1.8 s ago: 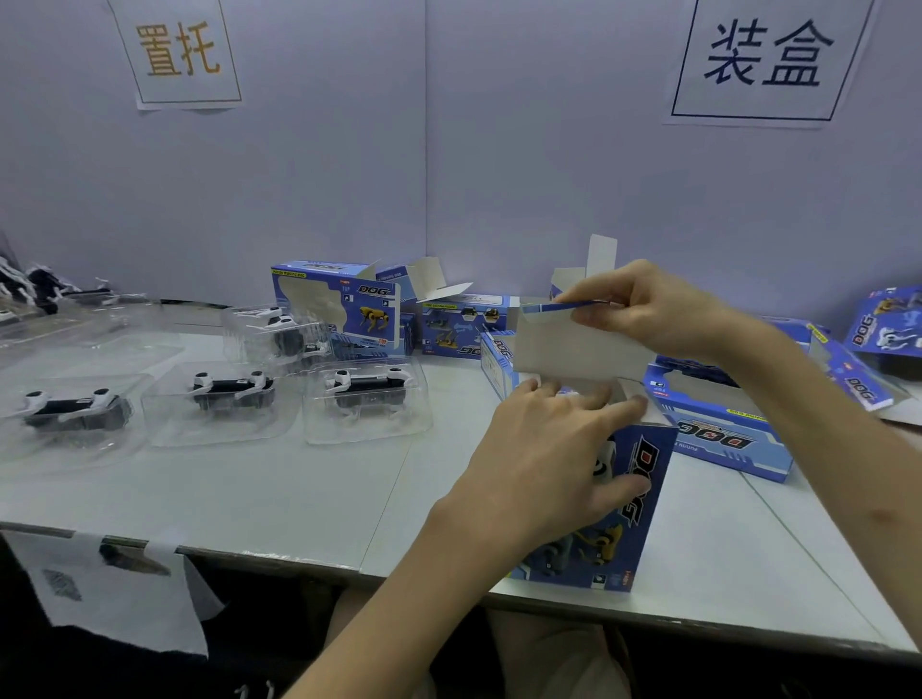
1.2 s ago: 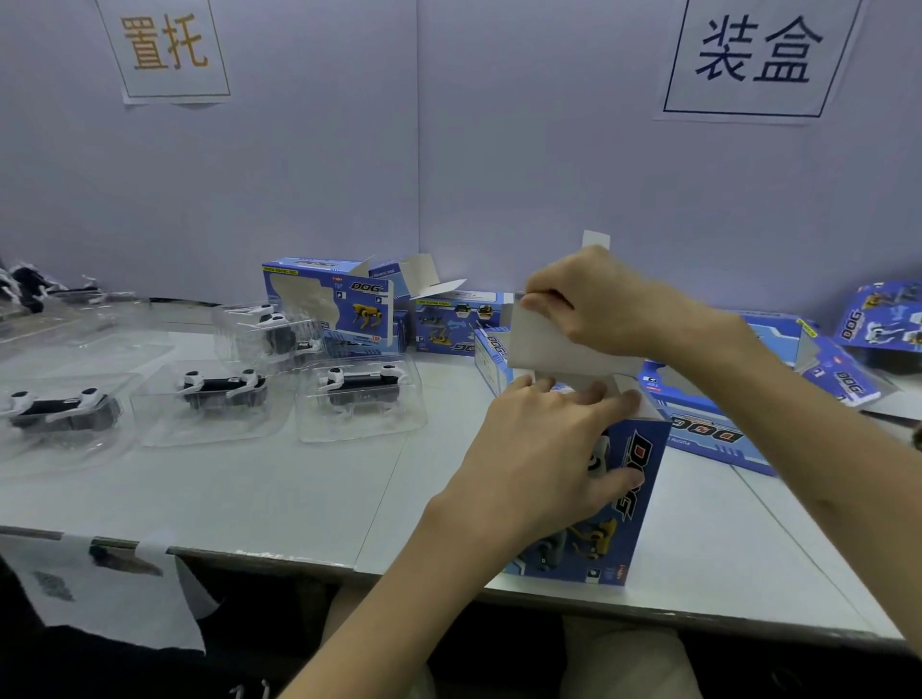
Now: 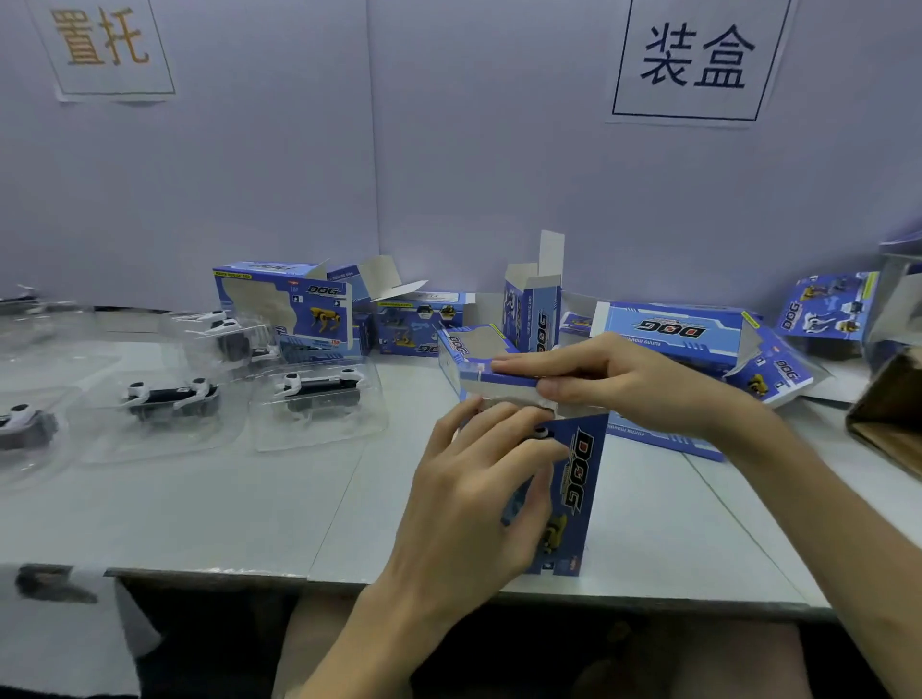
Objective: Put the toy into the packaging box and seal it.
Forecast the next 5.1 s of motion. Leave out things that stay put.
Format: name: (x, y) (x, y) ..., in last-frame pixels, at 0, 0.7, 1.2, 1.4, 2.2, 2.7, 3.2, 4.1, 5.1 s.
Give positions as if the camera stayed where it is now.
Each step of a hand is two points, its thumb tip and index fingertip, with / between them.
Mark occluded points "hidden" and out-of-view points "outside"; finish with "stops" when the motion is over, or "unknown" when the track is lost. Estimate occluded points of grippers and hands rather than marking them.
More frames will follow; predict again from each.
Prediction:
blue DOG toy box: (536, 473) (532, 474) (529, 472) (528, 472) (523, 477) (523, 478) (529, 452) outside hidden
blue DOG toy box: (671, 336) (671, 336) (671, 336) (671, 336) (671, 336) (671, 336) (671, 336) (671, 336) (675, 405)
left hand: (546, 463)/(559, 448) (547, 476)/(558, 470) (547, 478)/(564, 480) (559, 483)/(573, 483) (495, 403)/(497, 387) (489, 405)/(493, 393) (502, 503)/(465, 412) (521, 523)/(527, 450) (517, 520)/(523, 492)
right hand: (532, 388)/(491, 367) (561, 398)/(506, 383) (574, 419)/(549, 388) (583, 431)/(555, 380) (580, 430)/(568, 405) (567, 419)/(552, 403) (684, 403)/(626, 395) (749, 441)/(756, 406) (716, 355)/(750, 371)

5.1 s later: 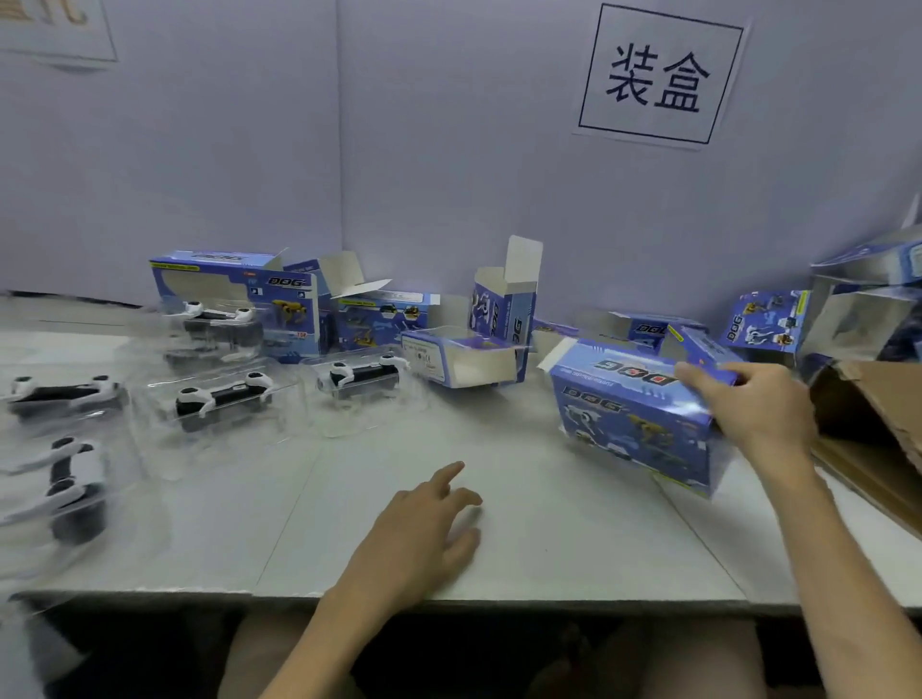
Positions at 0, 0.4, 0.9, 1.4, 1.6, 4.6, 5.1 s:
blue DOG toy box: (637, 411) (555, 452) (439, 471) (458, 466) (463, 478) hidden (240, 395)
robot dog in clear tray: (69, 493) (69, 493) (69, 493) (69, 493) (69, 493) (412, 476) (534, 438)
left hand: (478, 525)/(485, 496) (381, 379)/(418, 394) (362, 448)/(367, 442) (380, 442)/(380, 453) (364, 459)/(384, 456) unknown
right hand: (672, 363)/(701, 379) (630, 435)/(613, 426) (490, 506)/(496, 449) (518, 467)/(513, 461) (550, 476)/(522, 475) (419, 519)/(469, 485) (568, 531)/(631, 457)

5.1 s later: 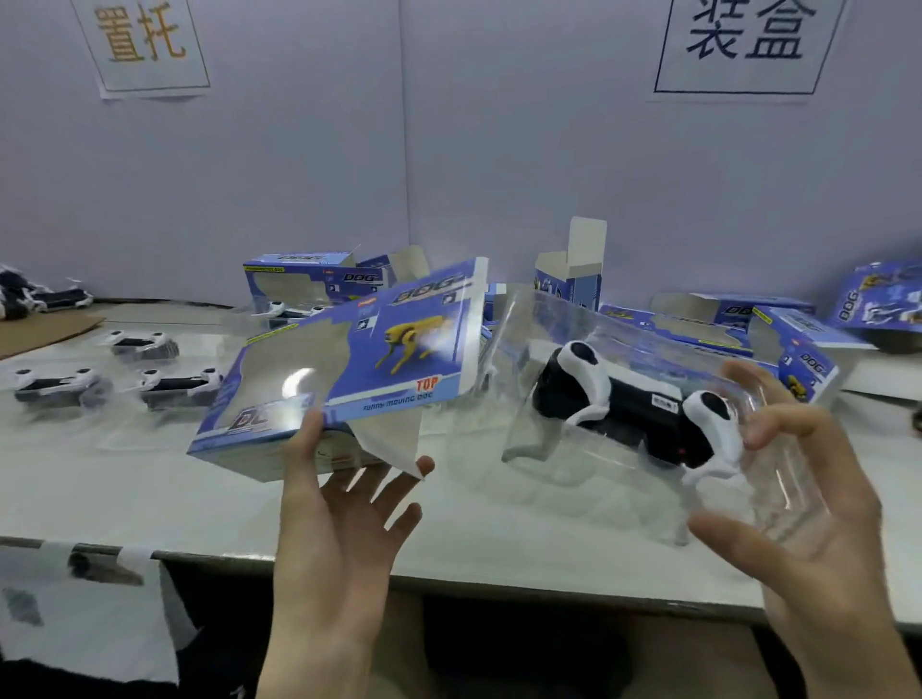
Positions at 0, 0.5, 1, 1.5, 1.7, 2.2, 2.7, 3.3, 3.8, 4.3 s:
blue DOG toy box: (331, 382) (393, 367) (432, 387) (508, 416) (554, 399) (607, 458) (595, 488) stops
robot dog in clear tray: (641, 421) (575, 422) (481, 410) (498, 400) (553, 347) (610, 357) (588, 401) (622, 399) hidden hidden
left hand: (324, 408)/(379, 439) (356, 411)/(432, 409) (411, 413)/(447, 416) (435, 417)/(458, 389) (459, 418)/(515, 437) (537, 473)/(531, 425) (572, 466)/(493, 353) (586, 447)/(609, 356) (688, 447)/(656, 353) (711, 458)/(666, 380)
right hand: (664, 524)/(739, 447) (559, 513)/(635, 443) (517, 522)/(580, 389) (591, 460)/(602, 414) (709, 443)/(704, 350) (651, 472)/(707, 389) (630, 463)/(713, 387) (647, 474)/(663, 407) (696, 372)/(653, 391) (655, 388)/(692, 318)

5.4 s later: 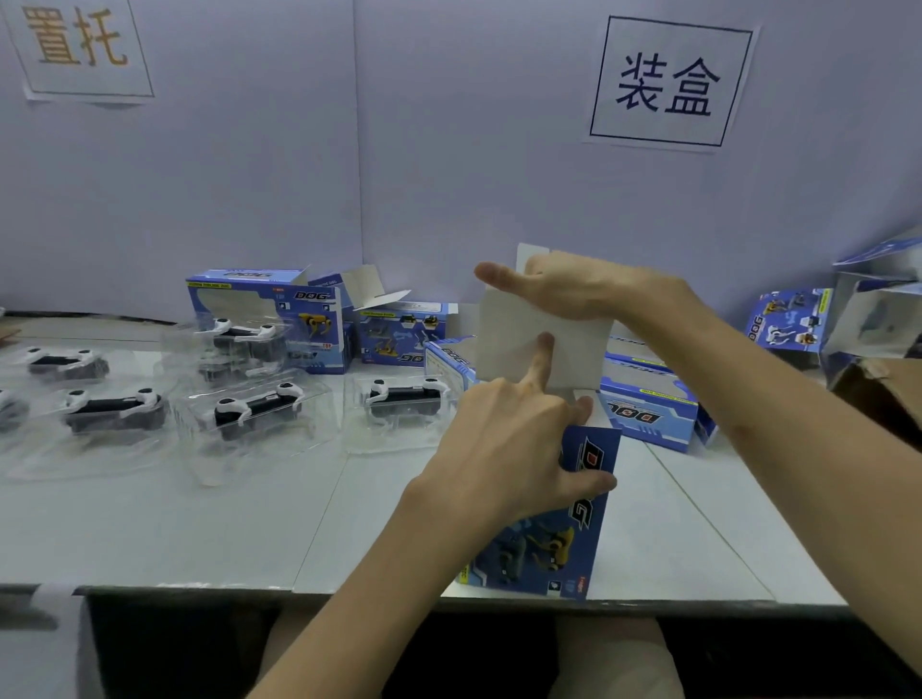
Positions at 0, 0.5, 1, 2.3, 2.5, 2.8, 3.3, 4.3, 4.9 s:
blue DOG toy box: (545, 497) (543, 496) (548, 485) (547, 469) (544, 465) (544, 466) (542, 472) (543, 469) (599, 487)
left hand: (621, 477)/(591, 403) (615, 470)/(587, 397) (588, 454)/(583, 403) (563, 485)/(578, 462) (579, 488)/(595, 481) (564, 464)/(584, 450) (514, 405)/(519, 378) (522, 458)/(509, 410) (557, 528)/(577, 431)
right hand: (476, 267)/(532, 315) (473, 307)/(548, 321) (520, 359)/(489, 361) (578, 390)/(551, 378) (586, 393)/(576, 382) (592, 400)/(576, 387) (593, 418)/(582, 394) (617, 406)/(596, 380) (680, 470)/(628, 475)

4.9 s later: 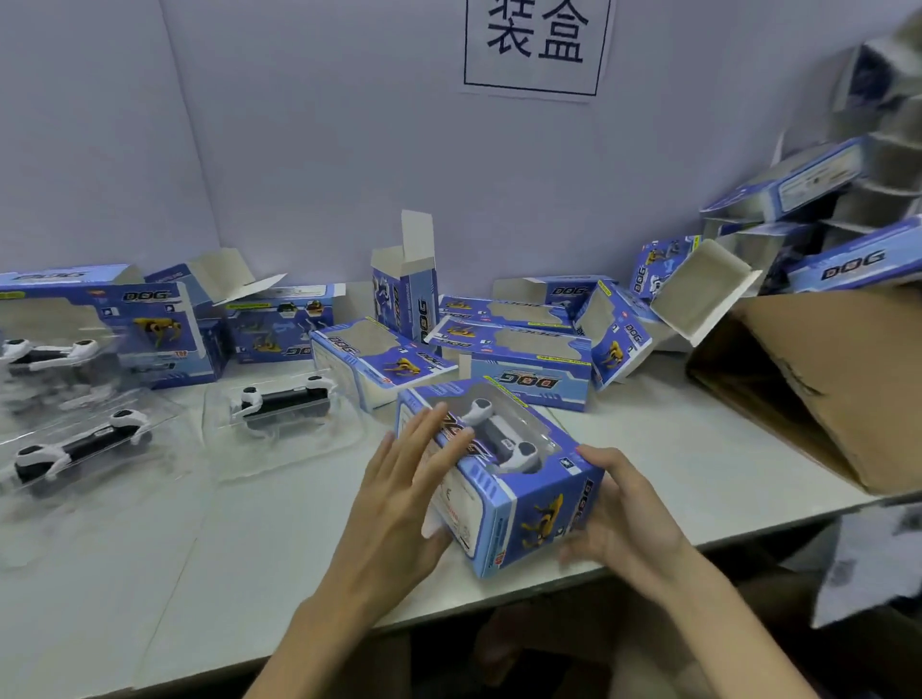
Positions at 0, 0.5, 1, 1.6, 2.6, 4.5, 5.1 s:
blue DOG toy box: (500, 473) (893, 297) (830, 320) hidden hidden hidden hidden
blue DOG toy box: (702, 291) (702, 291) (702, 291) (661, 219) (362, 229) hidden hidden
robot dog in clear tray: (284, 406) (284, 406) (284, 406) (284, 406) (284, 406) (289, 406) (327, 298)
left hand: (460, 526)/(466, 423) (481, 514)/(476, 440) (484, 568)/(486, 525) (445, 470)/(461, 469) (302, 208)/(303, 220) unknown
right hand: (572, 447)/(525, 458) (850, 356)/(844, 349) (682, 300)/(726, 321) (693, 224)/(683, 237) (398, 199)/(402, 208) (318, 428)/(299, 374) (346, 315)/(326, 267)

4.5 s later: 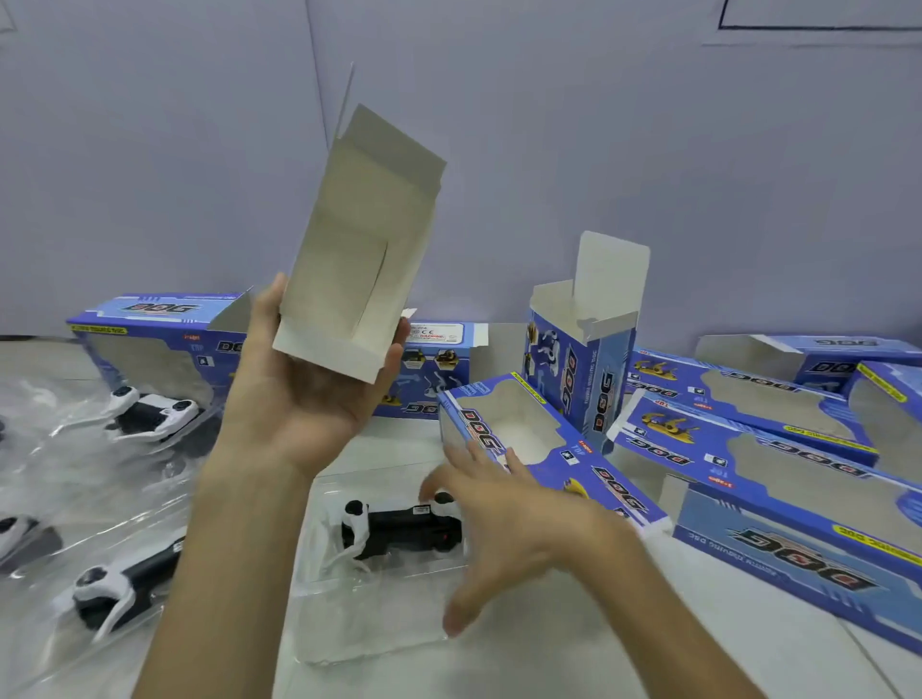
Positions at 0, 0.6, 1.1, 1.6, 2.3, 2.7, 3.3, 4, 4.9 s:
blue DOG toy box: hidden hidden (356, 192) (338, 198) (354, 200) (305, 234) (310, 276) (400, 290) (456, 290)
robot dog in clear tray: (401, 536) (483, 417) (618, 264) (574, 289) (514, 344) (459, 349) (414, 365) (445, 476) (478, 476)
right hand: (441, 619)/(420, 497) (531, 501)/(493, 375) (588, 366)/(615, 233) (526, 344)/(573, 248) (453, 372)/(530, 265) (451, 449)/(490, 257) (420, 475)/(474, 236) (493, 405)/(469, 298) (547, 317)/(553, 276)

